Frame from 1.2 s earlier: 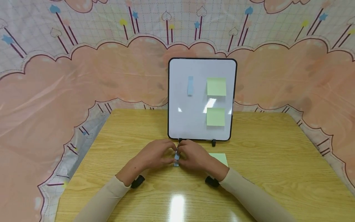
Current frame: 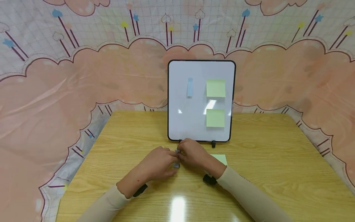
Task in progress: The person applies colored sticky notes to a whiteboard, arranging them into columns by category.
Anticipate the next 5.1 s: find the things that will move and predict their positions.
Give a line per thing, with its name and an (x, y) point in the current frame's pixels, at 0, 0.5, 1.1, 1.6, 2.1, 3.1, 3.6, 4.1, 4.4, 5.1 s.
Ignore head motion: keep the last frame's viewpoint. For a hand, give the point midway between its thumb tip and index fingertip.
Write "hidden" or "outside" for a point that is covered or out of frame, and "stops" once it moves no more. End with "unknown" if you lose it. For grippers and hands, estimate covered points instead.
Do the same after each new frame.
narrow light blue sticky note: (178, 155) (179, 155) (178, 154) (179, 153) (178, 152) (178, 150) (180, 141) (183, 138) (185, 136) (189, 126)
right hand: (174, 155) (174, 154) (175, 153) (174, 150) (174, 149) (175, 146) (175, 143) (179, 139) (181, 137) (186, 126)

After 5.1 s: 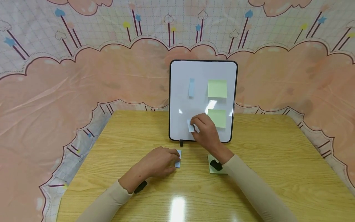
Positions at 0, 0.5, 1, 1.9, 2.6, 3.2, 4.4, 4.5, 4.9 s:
narrow light blue sticky note: (191, 126) (191, 122) (191, 119) stops
left hand: (174, 165) (174, 165) (174, 165) (174, 165) (174, 165) (174, 165) (175, 164) (176, 161) (180, 145)
right hand: (188, 126) (189, 121) (190, 117) (189, 115) (189, 115) (188, 116) (189, 122) (188, 123) (188, 125)

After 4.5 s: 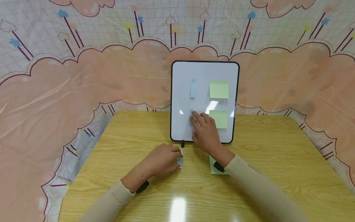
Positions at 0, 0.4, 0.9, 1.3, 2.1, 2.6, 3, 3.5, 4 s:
left hand: (177, 162) (181, 146) (184, 136) (188, 129) (192, 119) unknown
right hand: (190, 124) (189, 126) (188, 128) (187, 129) (186, 132) (187, 132) (187, 134) stops

